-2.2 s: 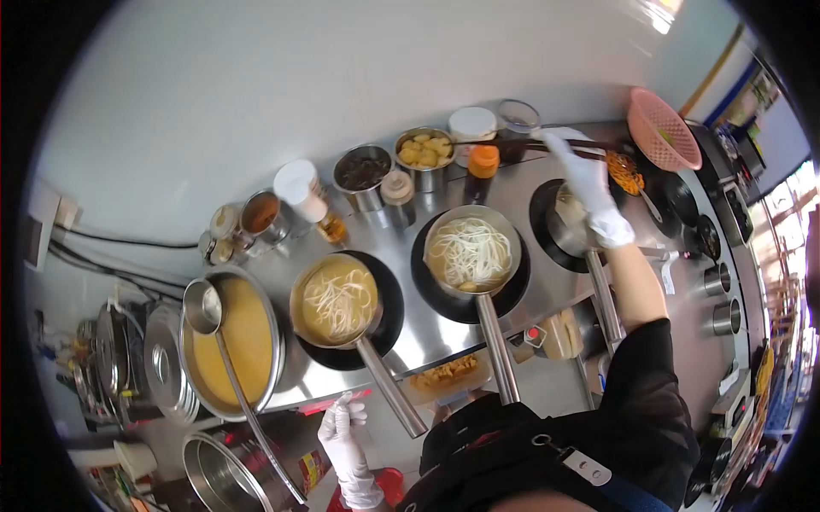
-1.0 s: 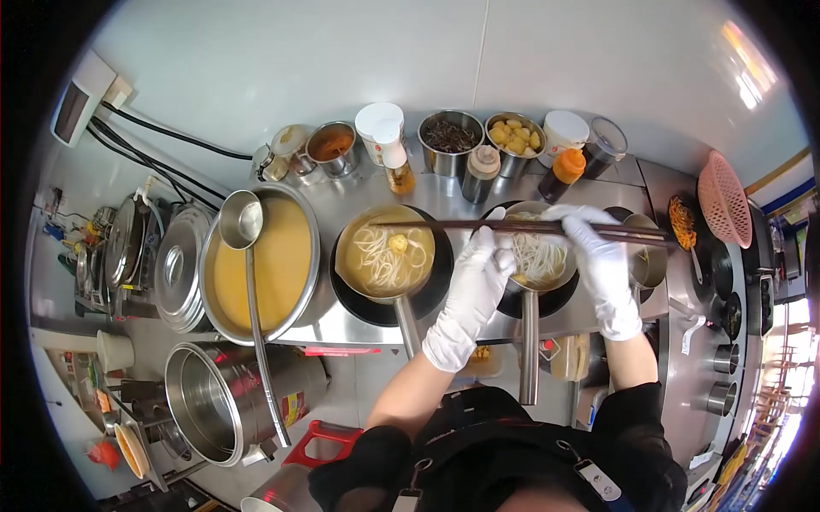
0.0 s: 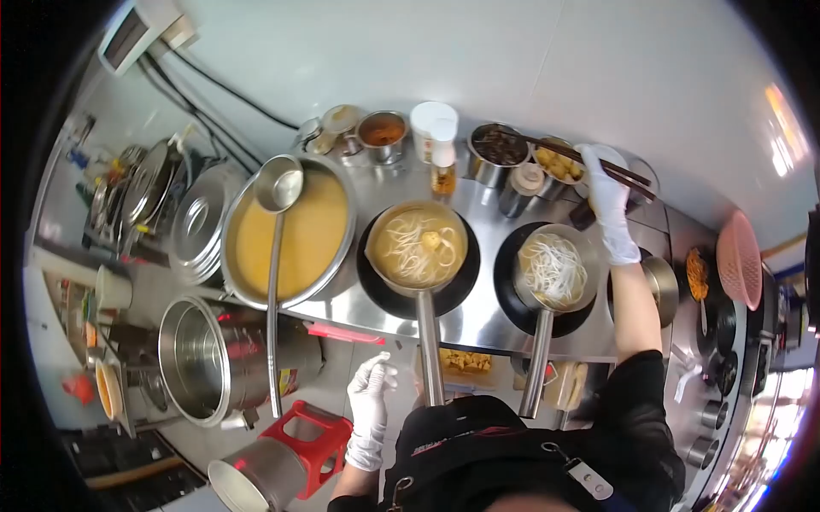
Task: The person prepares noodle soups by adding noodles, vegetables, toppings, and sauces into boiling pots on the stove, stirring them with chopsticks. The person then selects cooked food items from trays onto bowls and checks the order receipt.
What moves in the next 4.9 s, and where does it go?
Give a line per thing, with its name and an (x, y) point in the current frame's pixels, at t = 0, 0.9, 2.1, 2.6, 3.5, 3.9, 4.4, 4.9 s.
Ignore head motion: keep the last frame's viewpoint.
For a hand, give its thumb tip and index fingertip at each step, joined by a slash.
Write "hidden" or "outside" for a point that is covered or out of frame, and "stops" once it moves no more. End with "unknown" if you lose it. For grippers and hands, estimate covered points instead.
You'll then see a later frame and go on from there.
long brown chopsticks: (583, 160) (496, 158) (522, 153) (576, 166) (532, 245) (614, 187) (582, 166) (610, 169)
bunch of dark mushroom shreds: hidden hidden hidden (516, 150) (408, 231) (402, 240) stops
bunch of dark mushroom shreds: hidden hidden hidden hidden hidden hidden (511, 147) (508, 119)
left hand: (381, 366)/(387, 358) (254, 296)/(259, 300) (273, 340)/(277, 344) (322, 420)/(329, 420) (343, 385)/(351, 382) (345, 380)/(352, 376) (354, 371)/(361, 367) (361, 360)/(368, 354)
right hand: (585, 152)/(587, 155) (496, 148)/(503, 150) (529, 151)/(537, 147) (574, 155)/(572, 156) (572, 230)/(557, 229) (615, 179)/(610, 173) (566, 150)/(563, 150) (620, 165)/(615, 163)

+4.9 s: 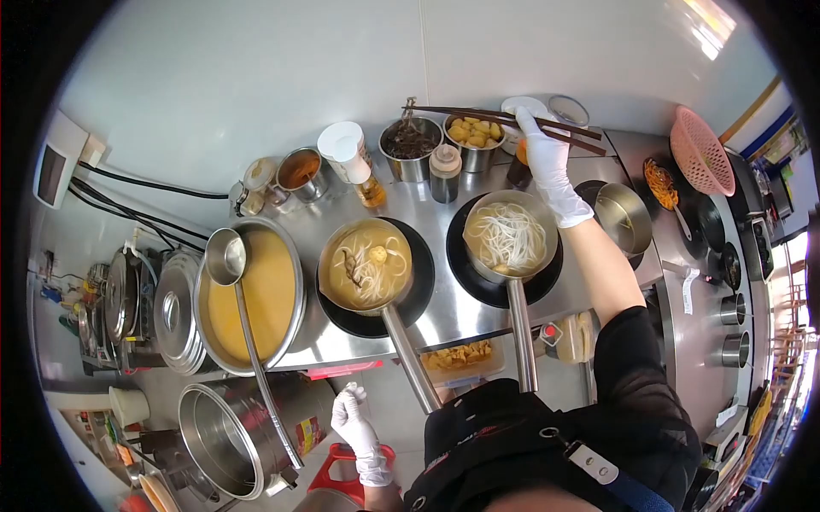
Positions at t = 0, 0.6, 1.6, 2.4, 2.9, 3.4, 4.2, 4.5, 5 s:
long brown chopsticks: (509, 120) (656, 209) (547, 303) (556, 390) (659, 210) (646, 200) (659, 180) (628, 184) (520, 250)
black bowl of shredded carrots: (661, 182) (661, 182) (661, 182) (661, 182) (661, 182) (663, 185) (679, 189) (659, 194) (579, 238)
metal serving spoon: (678, 214) (678, 214) (678, 214) (678, 214) (678, 214) (679, 194) (707, 202) (694, 198) (630, 212)
bunch of dark mushroom shreds: (409, 113) (498, 110) (508, 233) stops
left hand: (347, 394)/(352, 386) (345, 386)/(353, 378) (331, 407)/(339, 399) (536, 347)/(556, 355) (668, 204)/(664, 205) (653, 193)/(645, 193) (663, 182)/(660, 187) (635, 193)/(632, 199) (536, 254)/(534, 259)
right hand: (518, 111)/(512, 112) (696, 232)/(685, 221) (614, 329)/(594, 310) (565, 415)/(569, 404) (687, 231)/(692, 226) (693, 224)/(692, 211) (731, 206)/(725, 208) (729, 198)/(721, 201) (686, 197)/(673, 205)

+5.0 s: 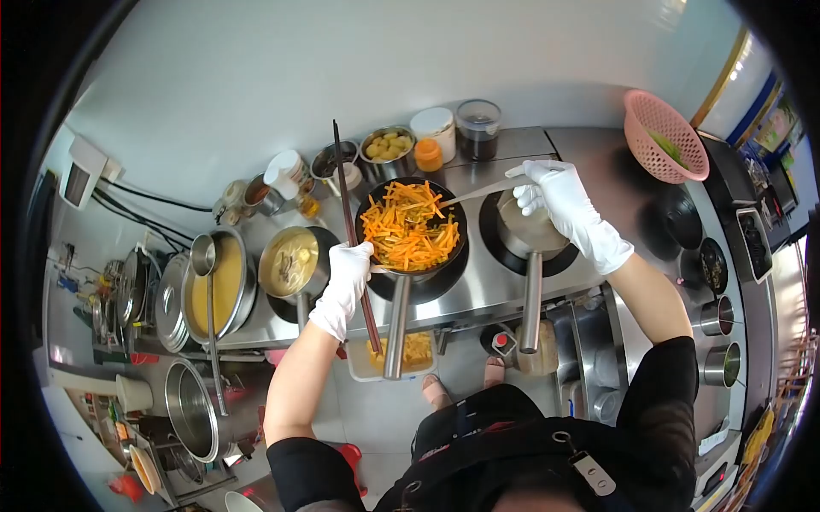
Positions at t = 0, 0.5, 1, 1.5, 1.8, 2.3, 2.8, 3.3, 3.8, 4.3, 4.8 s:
long brown chopsticks: (354, 241) (281, 296) (271, 306) (262, 313) (257, 312) (263, 308) (247, 314) (236, 334) (224, 361) (229, 333) (229, 367)
black bowl of shredded carrots: (411, 227) (323, 270) (313, 280) (307, 293) (303, 293) (305, 290) (286, 293) (267, 310) (258, 336) (265, 307) (263, 339)
metal serving spoon: (471, 195) (432, 207) (356, 234) (324, 279) (332, 283) (335, 275) (320, 264) (281, 258) (285, 255) (271, 249) (283, 255)
scoop of shredded carrots: hidden (405, 198) (402, 256) stops
scoop of shredded carrots: hidden hidden hidden hidden hidden hidden hidden (274, 261) (296, 265) (296, 270) (297, 275)
left hand: (370, 243)/(372, 249) (294, 298)/(296, 296) (283, 308)/(287, 308) (276, 316)/(278, 320) (272, 317)/(275, 321) (276, 311)/(279, 314) (261, 318)/(265, 321) (248, 334)/(250, 338) (239, 364)/(240, 367) (244, 337)/(244, 340) (245, 370)/(245, 372)
right hand: (528, 163)/(513, 176) (474, 219)/(468, 211) (413, 287)/(391, 267) (391, 312)/(361, 307) (393, 314)/(364, 304) (354, 258)/(350, 263) (345, 234)/(339, 241) (309, 230)/(304, 236) (309, 264)/(304, 256) (313, 244)/(305, 241) (318, 272)/(304, 261)

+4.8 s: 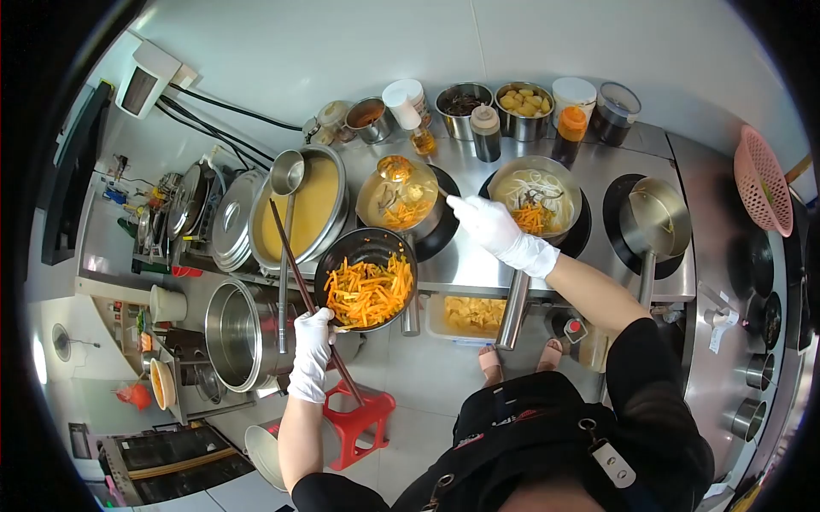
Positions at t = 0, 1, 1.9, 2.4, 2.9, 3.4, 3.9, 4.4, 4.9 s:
long brown chopsticks: (310, 305) (695, 188) (732, 248) (686, 233) (660, 267) (710, 463) hidden hidden hidden
black bowl of shredded carrots: (365, 279) (716, 194) (721, 205) stops
metal serving spoon: (428, 186) (723, 198) (729, 222) stops
left hand: (330, 311)/(329, 313) (702, 194)/(698, 195) (737, 225)/(741, 239) (580, 293)/(562, 265) (517, 329)/(504, 305) (579, 381)/(574, 365) (691, 505)/(702, 494) outside unknown
right hand: (464, 215)/(452, 199) (746, 256)/(751, 247) (735, 296)/(752, 281) (689, 247)/(689, 234) (653, 267)/(652, 255) (715, 467)/(711, 464) unknown

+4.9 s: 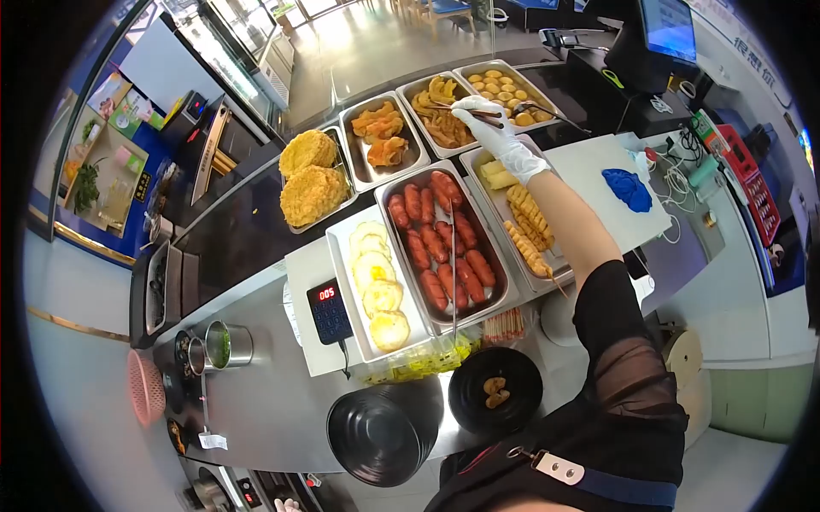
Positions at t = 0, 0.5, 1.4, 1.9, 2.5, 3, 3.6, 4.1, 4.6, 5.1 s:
long brown chopsticks: (464, 113) (501, 85) outside outside outside (256, 412) (472, 172) (254, 265) (183, 310) (174, 305)
golden braised meat piece: (427, 106) (428, 81) outside outside hidden hidden hidden hidden hidden hidden
left hand: (289, 508)/(280, 502) (291, 494)/(283, 487) outside outside outside outside (279, 490)/(274, 483) (241, 476)/(240, 474) (228, 464)/(227, 460) (223, 461)/(222, 456)
right hand: (454, 113)/(453, 110) (511, 75)/(505, 76) outside/(181, 511) outside outside (308, 468)/(291, 441) (554, 226)/(549, 187) (280, 328)/(276, 284) (174, 377)/(167, 348) (169, 383)/(166, 354)

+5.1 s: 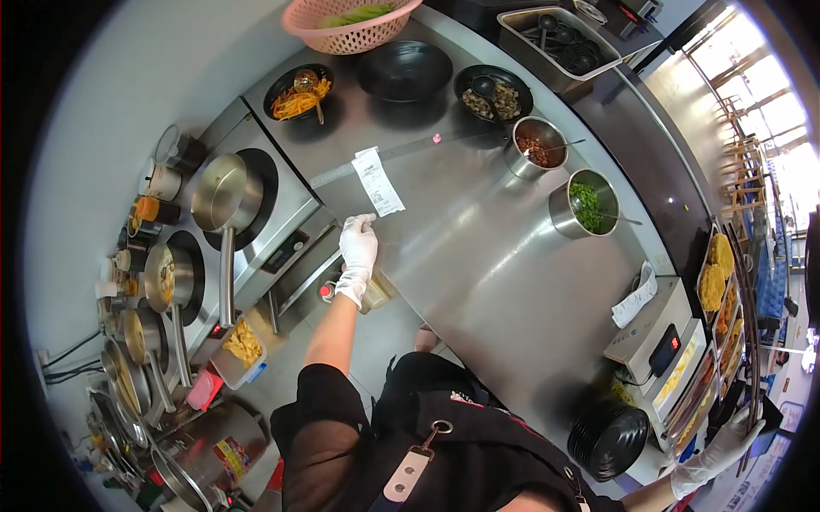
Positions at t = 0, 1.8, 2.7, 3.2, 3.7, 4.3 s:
long brown chopsticks: (753, 333) (743, 458) (746, 412) (746, 396) (770, 392) (174, 394)
long golden braised meat piece: hidden hidden hidden (760, 358) (785, 332) (124, 394)
left hand: (364, 226)/(372, 220) (402, 275)/(403, 263) unknown
right hand: (749, 420)/(755, 404) (738, 475)/(745, 464) unknown

